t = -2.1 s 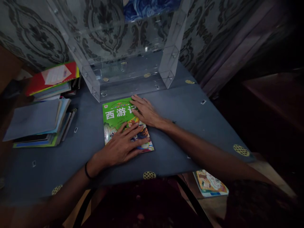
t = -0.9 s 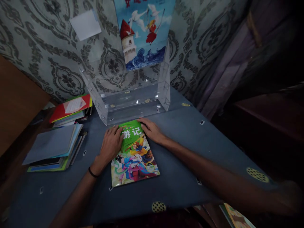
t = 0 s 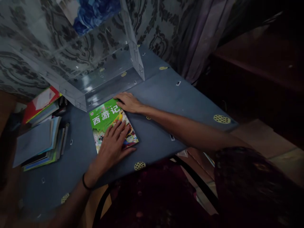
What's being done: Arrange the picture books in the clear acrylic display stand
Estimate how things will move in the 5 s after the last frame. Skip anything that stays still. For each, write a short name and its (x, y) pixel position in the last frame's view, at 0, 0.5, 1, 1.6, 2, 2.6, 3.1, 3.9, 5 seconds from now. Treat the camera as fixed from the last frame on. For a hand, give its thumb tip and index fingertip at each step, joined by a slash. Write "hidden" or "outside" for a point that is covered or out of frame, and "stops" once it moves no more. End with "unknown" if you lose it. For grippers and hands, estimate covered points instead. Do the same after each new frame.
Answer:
green picture book: (112, 127) (113, 125) (113, 126) (113, 129) (113, 128) (112, 128) (111, 129) (95, 109) (123, 144)
left hand: (136, 147)/(131, 126) (130, 143)/(132, 129) (128, 142)/(131, 128) (132, 145)/(137, 134) (134, 157)/(137, 142) (110, 158)/(108, 143) (89, 141)/(88, 133) (71, 134)/(72, 119) (105, 136)/(107, 125)
right hand: (116, 102)/(113, 100) (116, 102)/(113, 100) (116, 102)/(113, 100) (117, 103)/(113, 101) (117, 105)/(112, 101) (118, 118)/(114, 112) (118, 121)/(113, 115) (111, 104)/(107, 98) (122, 121)/(110, 118)

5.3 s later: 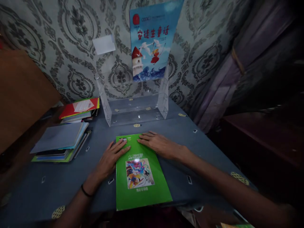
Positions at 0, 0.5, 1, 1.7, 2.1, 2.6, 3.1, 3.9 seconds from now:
green picture book: (139, 170) (139, 169) (138, 170) (138, 170) (139, 169) (138, 166) (137, 168) (141, 183)
left hand: (123, 158)/(130, 147) (123, 158)/(129, 148) (119, 155)/(130, 147) (148, 157)/(152, 146) (155, 187)/(165, 173) (151, 212)/(164, 199) (130, 199)/(142, 186) (123, 217)/(135, 200)
right hand: (144, 147)/(132, 142) (120, 149)/(117, 138) (143, 137)/(136, 132) (148, 131)/(138, 129) (148, 131)/(138, 130) (145, 134)/(137, 132) (140, 143)/(135, 138) (141, 153)/(136, 146)

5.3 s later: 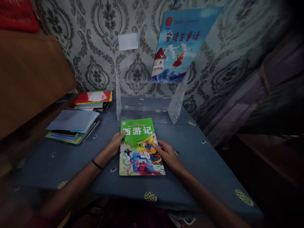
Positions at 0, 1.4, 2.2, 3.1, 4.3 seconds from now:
green picture book: (140, 146) (139, 150) (139, 153) (145, 127) (148, 125)
right hand: (152, 143)/(148, 144) (139, 132)/(142, 125) (145, 146)/(146, 135) (164, 122)/(159, 118) (165, 115)/(163, 118)

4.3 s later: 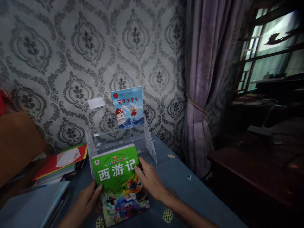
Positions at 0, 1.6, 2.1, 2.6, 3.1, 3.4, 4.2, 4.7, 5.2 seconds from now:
green picture book: (122, 186) (131, 114) (132, 120) (132, 122) stops
left hand: (105, 186)/(103, 196) (117, 118)/(116, 120) (120, 123)/(120, 125) (120, 124)/(118, 125) (119, 123)/(118, 123) (120, 124)/(118, 124) stops

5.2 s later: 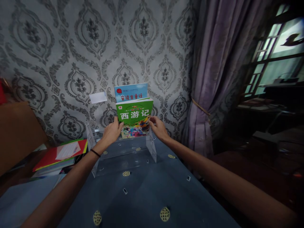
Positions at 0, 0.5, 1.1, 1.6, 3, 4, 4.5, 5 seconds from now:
thin gray-blue notebook: (29, 198) (29, 198) (3, 210) (18, 211) outside outside outside outside
left hand: (122, 123)/(119, 122) (120, 126)/(118, 122) (54, 195)/(51, 186) (45, 221)/(42, 202) outside/(98, 215) outside/(89, 216) (93, 223)/(96, 210) (90, 223)/(97, 207)
right hand: (148, 121)/(147, 120) (151, 124)/(150, 123) (131, 181)/(130, 177) (127, 185)/(127, 185) (123, 211)/(120, 214) outside outside (77, 224)/(78, 207)

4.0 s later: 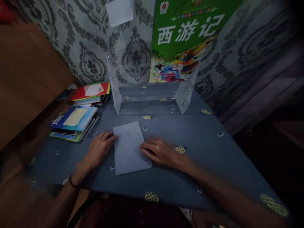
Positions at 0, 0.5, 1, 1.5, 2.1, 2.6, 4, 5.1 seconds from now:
thin gray-blue notebook: (131, 148) (126, 147) (125, 146) (125, 146) (127, 147) (133, 147) (125, 150) (113, 151)
left hand: (113, 141)/(117, 136) (121, 140)/(122, 134) (118, 140)/(123, 133) (119, 140)/(123, 132) (120, 139)/(124, 133) (138, 134)/(143, 130) (126, 135)/(132, 129) (126, 130)/(132, 127)
right hand: (142, 149)/(141, 150) (138, 147)/(137, 150) (110, 138)/(109, 130) (116, 138)/(117, 129) (138, 130)/(134, 124) (142, 123)/(136, 120) (137, 135)/(134, 127) (118, 170)/(108, 171)

